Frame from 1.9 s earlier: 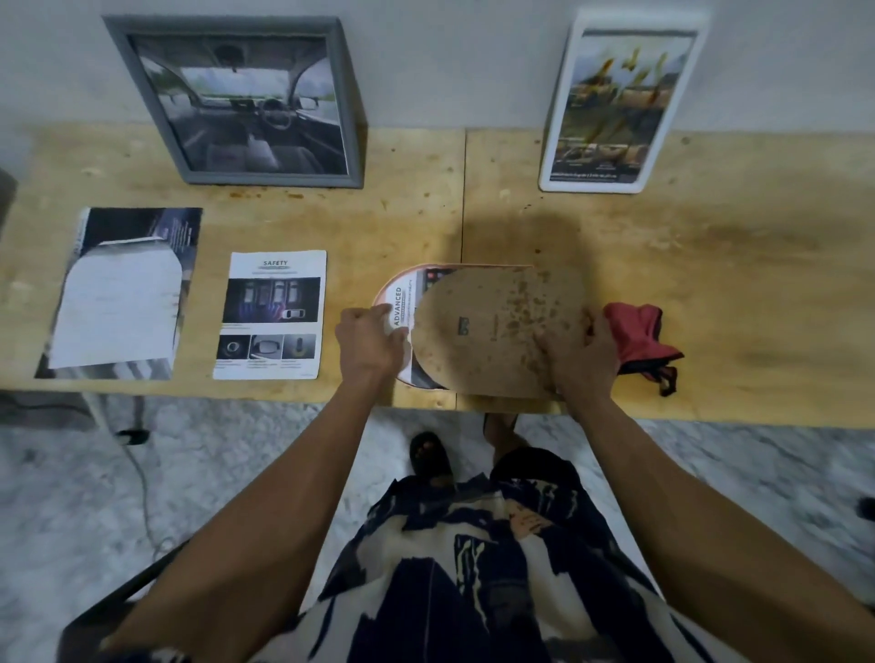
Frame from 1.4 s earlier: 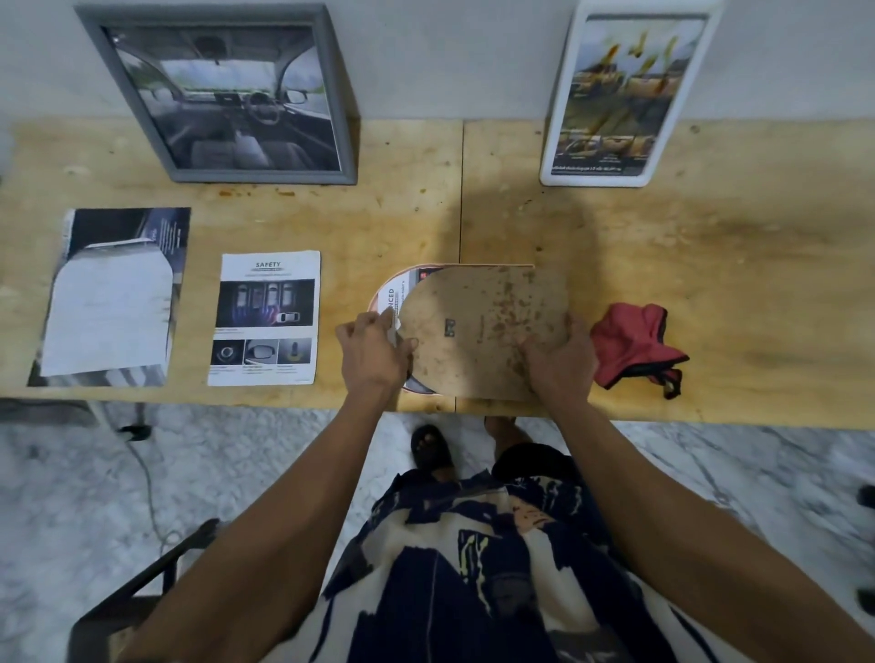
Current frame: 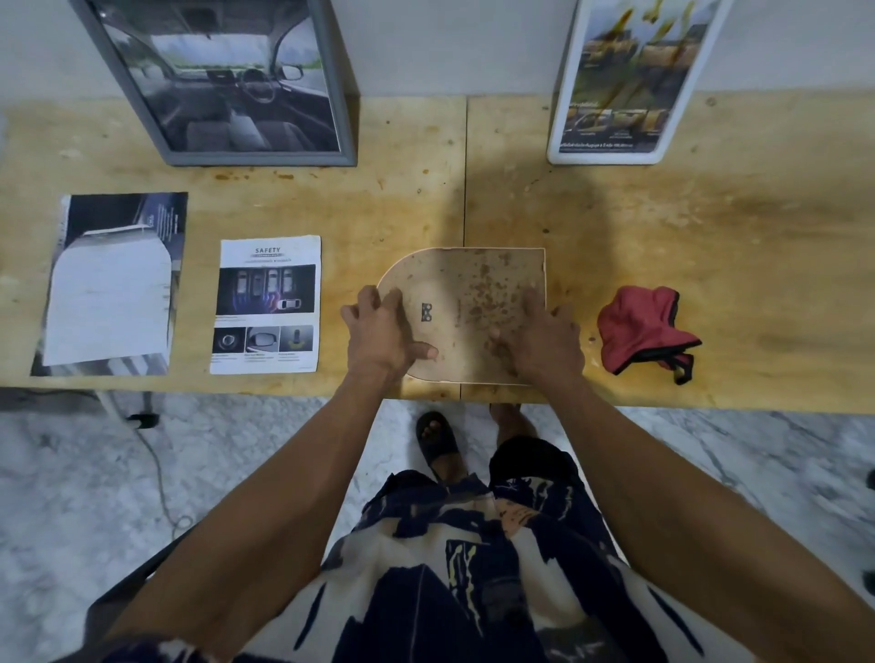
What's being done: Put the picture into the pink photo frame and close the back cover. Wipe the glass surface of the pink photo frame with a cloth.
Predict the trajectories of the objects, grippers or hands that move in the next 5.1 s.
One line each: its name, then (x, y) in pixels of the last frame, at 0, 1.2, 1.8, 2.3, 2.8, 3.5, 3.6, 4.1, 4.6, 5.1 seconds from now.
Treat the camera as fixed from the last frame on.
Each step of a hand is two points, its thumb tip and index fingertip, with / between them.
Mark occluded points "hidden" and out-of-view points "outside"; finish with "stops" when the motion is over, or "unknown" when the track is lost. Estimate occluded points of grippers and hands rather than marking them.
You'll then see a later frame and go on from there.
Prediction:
pink arched photo frame: (459, 316) (456, 317) (462, 315) (450, 302) (434, 238) (466, 279) (466, 278) (469, 276) stops
arched brown backing board: (462, 316) (459, 317) (463, 315) (452, 298) hidden hidden hidden hidden hidden hidden
red cloth with black trim: (645, 331) (645, 331) (645, 331) (645, 331) (645, 331) (645, 331) (645, 331) (645, 331) (671, 340) (599, 302)
left hand: (440, 353)/(397, 293) (404, 336)/(379, 321) (414, 339)/(390, 336) (378, 313)/(363, 300) (350, 251)/(345, 255) (422, 314)/(404, 305) (423, 310)/(405, 301) (425, 324)/(411, 303) (433, 332)/(415, 317) (436, 332)/(415, 315)
right hand: (495, 328)/(529, 288) (469, 385)/(488, 321) (501, 381)/(494, 320) (479, 360)/(475, 329) (512, 245)/(509, 239) (524, 290)/(535, 277) (521, 289)/(532, 275) (524, 302)/(540, 287) (617, 315)/(628, 289) (602, 308)/(620, 295)

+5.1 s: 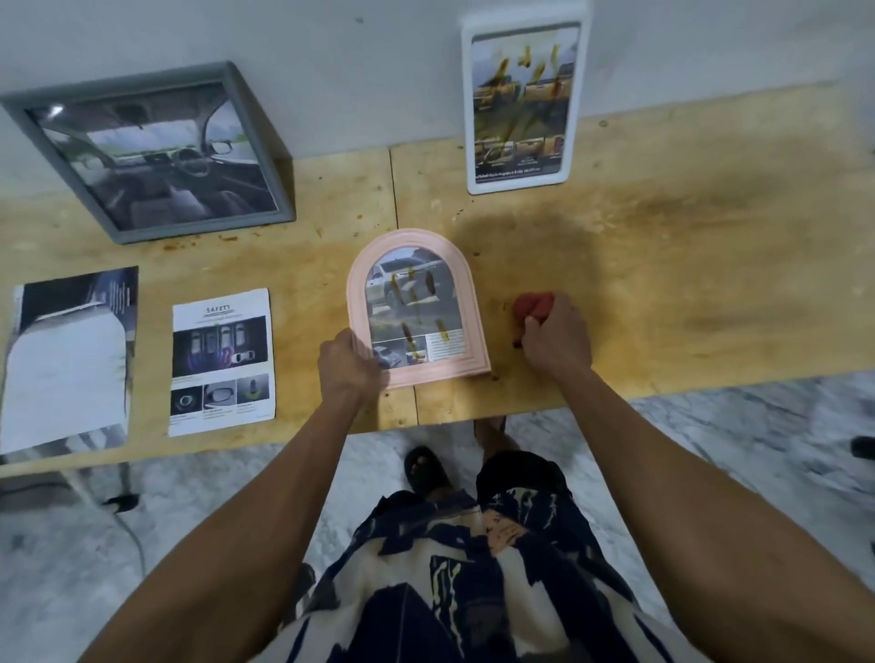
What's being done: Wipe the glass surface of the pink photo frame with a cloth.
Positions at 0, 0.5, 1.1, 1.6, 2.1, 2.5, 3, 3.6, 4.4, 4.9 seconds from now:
red cloth with black trim: (536, 312) (454, 250) (452, 268) (430, 254) (391, 287) (397, 344) (412, 271) (406, 348) (420, 306) (449, 338)
left hand: (386, 362)/(365, 350) (357, 310)/(342, 293) (355, 310)/(341, 282) stops
right hand: (534, 316)/(550, 303) (463, 237)/(472, 240) (448, 299)/(439, 255) (416, 281)/(410, 246) (382, 314)/(371, 290) (398, 366)/(384, 359) (415, 251)/(409, 254) (401, 338)/(404, 337) (425, 312)/(424, 292) (423, 307)/(428, 307)

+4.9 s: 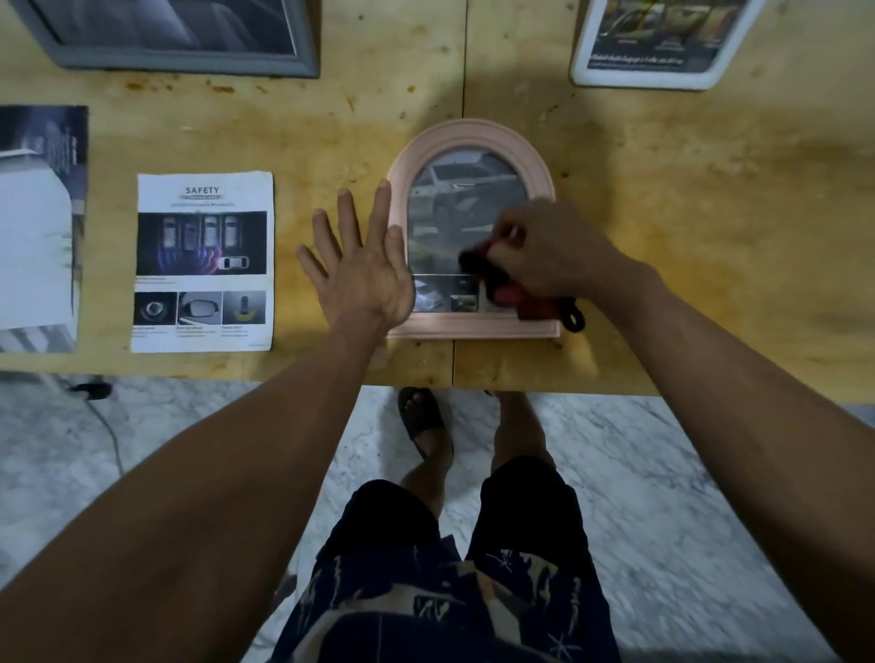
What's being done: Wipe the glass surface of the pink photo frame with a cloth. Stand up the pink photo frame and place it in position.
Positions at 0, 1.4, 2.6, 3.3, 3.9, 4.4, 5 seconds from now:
pink arched photo frame: (469, 232) (471, 232) (471, 233) (471, 238) (469, 234) (458, 253) (441, 74)
red cloth with black trim: (517, 286) (428, 275) (598, 198) (619, 271) (619, 298) stops
left hand: (391, 228)/(380, 185) (393, 225)/(381, 186) (396, 226)/(383, 182) (391, 234)/(368, 203) (379, 249)/(397, 241) (372, 251)/(382, 238) (319, 63)/(324, 59)
right hand: (491, 238)/(495, 238) (426, 301)/(426, 285) (619, 212)/(599, 192) (619, 306)/(623, 270) (539, 266)/(540, 261) (538, 273)/(545, 260) (546, 81)/(577, 32)

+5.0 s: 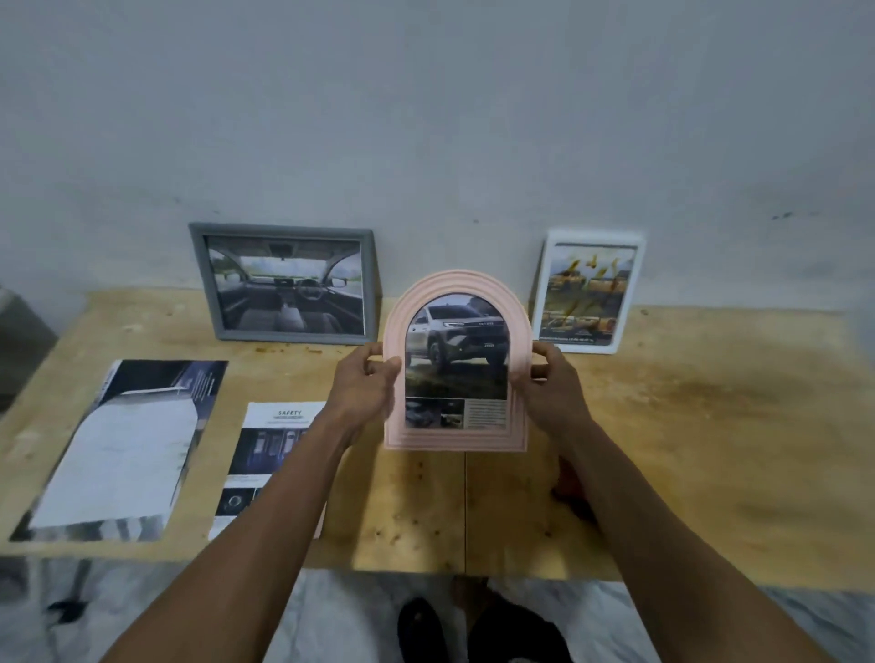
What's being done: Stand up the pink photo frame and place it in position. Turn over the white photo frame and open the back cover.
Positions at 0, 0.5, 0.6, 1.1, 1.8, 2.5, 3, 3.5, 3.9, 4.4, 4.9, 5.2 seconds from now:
pink arched photo frame: (457, 362) (453, 291) (453, 288) stops
white rectangular photo frame: (588, 291) (588, 291) (588, 291) (588, 291) (588, 291) (588, 291) (588, 291) (581, 292) (587, 291) (596, 355) (479, 493) (442, 500)
left hand: (395, 359)/(396, 355) (403, 278)/(392, 286) (402, 276)/(395, 284) (406, 270)/(402, 275) (409, 271)/(401, 278) (472, 354)/(467, 364) (557, 353)/(553, 363) (537, 300)/(522, 297) (541, 295)/(544, 304) (543, 350)/(558, 366) (411, 498)/(434, 514) (381, 531)/(401, 529)
right hand: (511, 368)/(523, 345) (502, 287)/(509, 282) (498, 281)/(506, 281) (498, 275)/(506, 277) (497, 278)/(506, 280) (558, 364)/(557, 363) (653, 375)/(649, 374) (645, 303)/(634, 308) (644, 293)/(629, 314) (668, 336)/(639, 365) (560, 481)/(535, 507) (541, 519)/(521, 534)

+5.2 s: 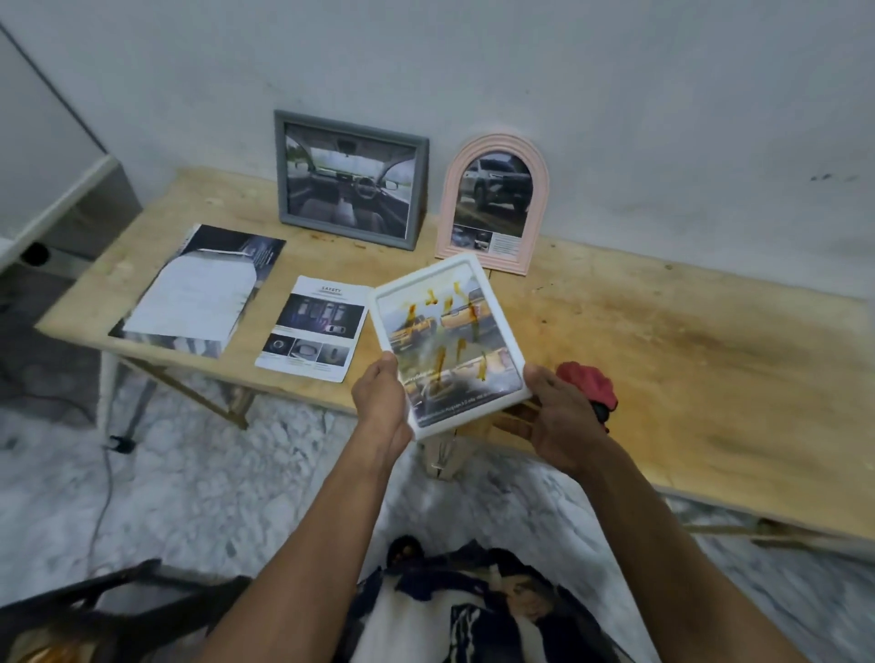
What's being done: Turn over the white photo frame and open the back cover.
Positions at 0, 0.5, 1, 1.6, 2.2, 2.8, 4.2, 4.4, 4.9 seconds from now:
white rectangular photo frame: (448, 343) (460, 320) (451, 329) (445, 354) (446, 357) (446, 361) (449, 361) stops
rectangular brown backing board with stand: hidden hidden (447, 320) (440, 345) (444, 347) (448, 348) (443, 347) (432, 348) (415, 344)
left hand: (395, 357)/(411, 361) (386, 273)/(403, 310) (390, 324)/(396, 330) (395, 356)/(392, 352) (404, 347)/(398, 316) (412, 329)/(401, 314) (414, 354)/(389, 356) (403, 349)/(379, 354) (375, 352)/(367, 349)
right hand: (526, 367)/(507, 375) (533, 343)/(523, 332) (508, 359)/(512, 345) (498, 378)/(501, 369) (466, 388)/(497, 354) (463, 388)/(495, 356) (461, 391)/(494, 359) (472, 388)/(499, 356) (476, 383)/(496, 361)

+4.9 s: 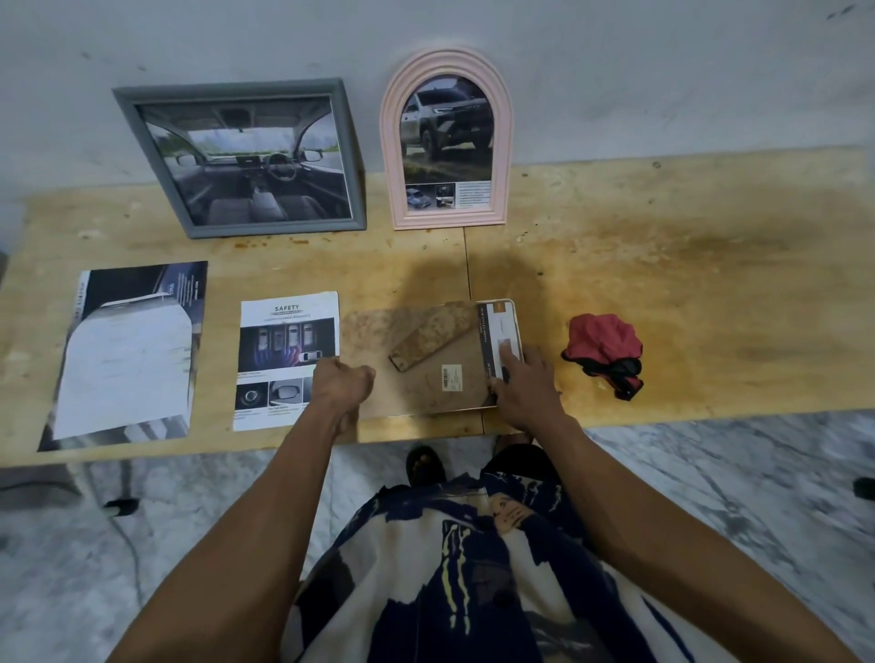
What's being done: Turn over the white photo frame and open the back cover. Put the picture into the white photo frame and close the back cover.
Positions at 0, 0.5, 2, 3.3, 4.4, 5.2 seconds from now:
rectangular brown backing board with stand: (414, 361) (422, 345) (610, 248) (596, 254) stops
pickup truck brochure picture: (498, 339) (498, 339) (498, 339) (498, 339) (448, 345) (446, 347)
left hand: (368, 375)/(358, 375) (377, 359)/(373, 358) (542, 267)/(533, 259) (394, 344)/(380, 334) (411, 331)/(389, 319) (400, 339)/(399, 337)
right hand: (492, 376)/(505, 341) (500, 345)/(510, 333) (647, 269)/(662, 256) (489, 360)/(505, 321) (494, 369)/(500, 326) (489, 364)/(507, 324)

